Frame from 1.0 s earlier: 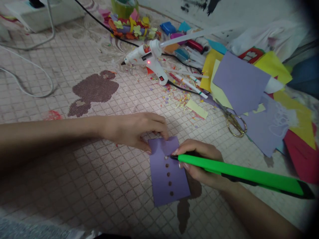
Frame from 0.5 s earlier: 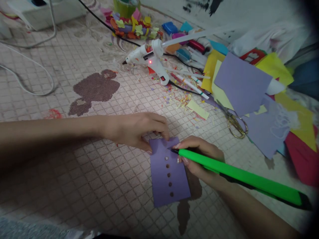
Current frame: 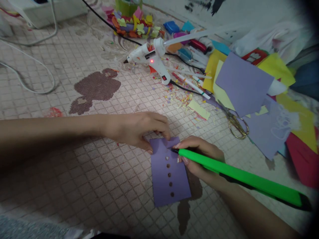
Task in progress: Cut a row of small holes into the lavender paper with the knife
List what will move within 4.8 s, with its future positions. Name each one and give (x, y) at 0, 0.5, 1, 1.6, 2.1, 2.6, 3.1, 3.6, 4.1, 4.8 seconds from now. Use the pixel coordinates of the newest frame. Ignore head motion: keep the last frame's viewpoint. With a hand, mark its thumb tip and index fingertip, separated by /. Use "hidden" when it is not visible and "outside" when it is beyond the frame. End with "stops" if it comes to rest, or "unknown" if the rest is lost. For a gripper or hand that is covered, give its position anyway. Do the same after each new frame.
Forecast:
lavender paper with a row of holes: (170, 173) (170, 172) (170, 172) (171, 173) (173, 174) (175, 174) (178, 173) stops
green utility knife: (237, 175) (237, 176) (237, 179) (239, 167) (252, 183) (253, 176) (257, 187) (243, 180) stops
left hand: (157, 151)/(169, 145) (157, 152)/(169, 145) (157, 152)/(169, 145) (157, 160)/(183, 145) (159, 164)/(184, 143) (161, 165)/(185, 143) (161, 169)/(192, 145) (160, 168)/(190, 143) (160, 170)/(191, 144) (161, 171)/(191, 144)
right hand: (183, 156)/(177, 150) (182, 156)/(176, 150) (181, 158)/(173, 153) (184, 156)/(183, 149) (189, 168)/(186, 157) (189, 164)/(186, 153) (192, 162)/(189, 153) (187, 157)/(183, 152) (187, 159)/(182, 152) (188, 159)/(181, 153)

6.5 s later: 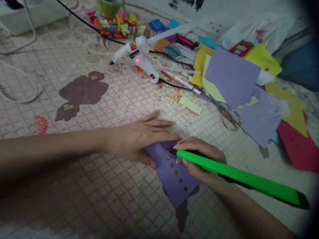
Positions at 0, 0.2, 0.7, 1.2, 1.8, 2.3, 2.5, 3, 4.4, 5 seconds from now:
green utility knife: (238, 176) (238, 178) (244, 181) (246, 183) (242, 186) (241, 186) (241, 186) (247, 179) (252, 186) (247, 182)
left hand: (159, 170)/(182, 142) (159, 169)/(182, 142) (157, 169)/(183, 142) (157, 170)/(177, 147) (158, 161)/(176, 148) (158, 161)/(177, 148) (157, 161)/(177, 148) (158, 162)/(176, 148) (156, 160)/(176, 147) (164, 144)/(173, 135)

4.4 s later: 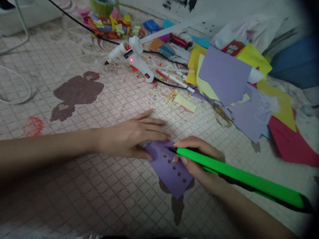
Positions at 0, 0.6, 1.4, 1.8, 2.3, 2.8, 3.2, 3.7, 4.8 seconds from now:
green utility knife: (239, 176) (235, 173) (229, 177) (225, 180) (224, 179) (228, 172) (227, 182) (227, 183) (224, 183)
left hand: (152, 157)/(171, 144) (159, 141)/(168, 133) (157, 140)/(160, 138) (156, 145)/(159, 141) stops
right hand: (179, 153)/(174, 149) (180, 152)/(174, 147) (174, 158)/(168, 154) (173, 160)/(164, 157) (172, 160)/(164, 156) (173, 157)/(168, 154) (172, 160)/(165, 155) stops

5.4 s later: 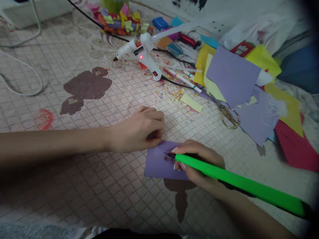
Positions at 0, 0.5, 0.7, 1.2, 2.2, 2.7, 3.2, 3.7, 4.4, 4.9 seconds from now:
lavender paper with a row of holes: (170, 161) (170, 160) (170, 161) (170, 161) (170, 154) (170, 155) (170, 155) (170, 155) (168, 150) (168, 151)
green utility knife: (238, 183) (233, 186) (233, 186) (232, 187) (235, 187) (231, 188) (231, 189) (230, 191) (240, 183) (232, 180)
left hand: (159, 138)/(156, 141) (159, 138)/(155, 141) (158, 138)/(155, 141) (158, 138)/(155, 140) (157, 136)/(154, 139) (160, 139)/(151, 139) (159, 139)/(151, 139) (160, 139)/(152, 139) (159, 135)/(151, 138) (157, 142)/(165, 142)
right hand: (179, 160)/(174, 155) (177, 162)/(168, 159) (177, 162)/(168, 159) (176, 163)/(168, 159) (178, 160)/(171, 156) (175, 164)/(169, 157) (175, 163)/(168, 156) (174, 164)/(166, 157) (183, 159)/(179, 155) (178, 158)/(173, 155)

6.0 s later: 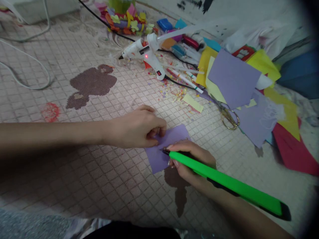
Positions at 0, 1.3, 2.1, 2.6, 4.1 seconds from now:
lavender paper with a row of holes: (168, 147) (167, 146) (167, 146) (168, 136) (167, 138)
green utility knife: (225, 182) (225, 184) (223, 186) (235, 176) (224, 171)
left hand: (156, 142)/(161, 139) (154, 137)/(159, 138) (159, 137)/(161, 140) (160, 131)/(163, 133) (158, 135)/(163, 137)
right hand: (174, 160)/(168, 152) (172, 160)/(168, 151) (171, 160)/(166, 152) (183, 153)/(178, 145) (176, 155)/(169, 149)

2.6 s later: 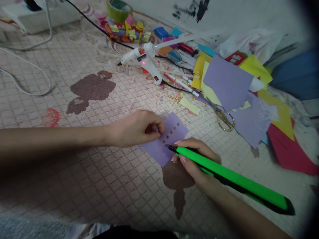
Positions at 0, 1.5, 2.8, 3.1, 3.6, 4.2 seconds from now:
green utility knife: (229, 176) (219, 172) (220, 169) (220, 169) (219, 166) (217, 168)
right hand: (181, 155)/(176, 147) (174, 157)/(167, 152) (173, 156)/(168, 149) (173, 155)/(168, 150) (173, 153)/(168, 149) (172, 156)/(167, 149)

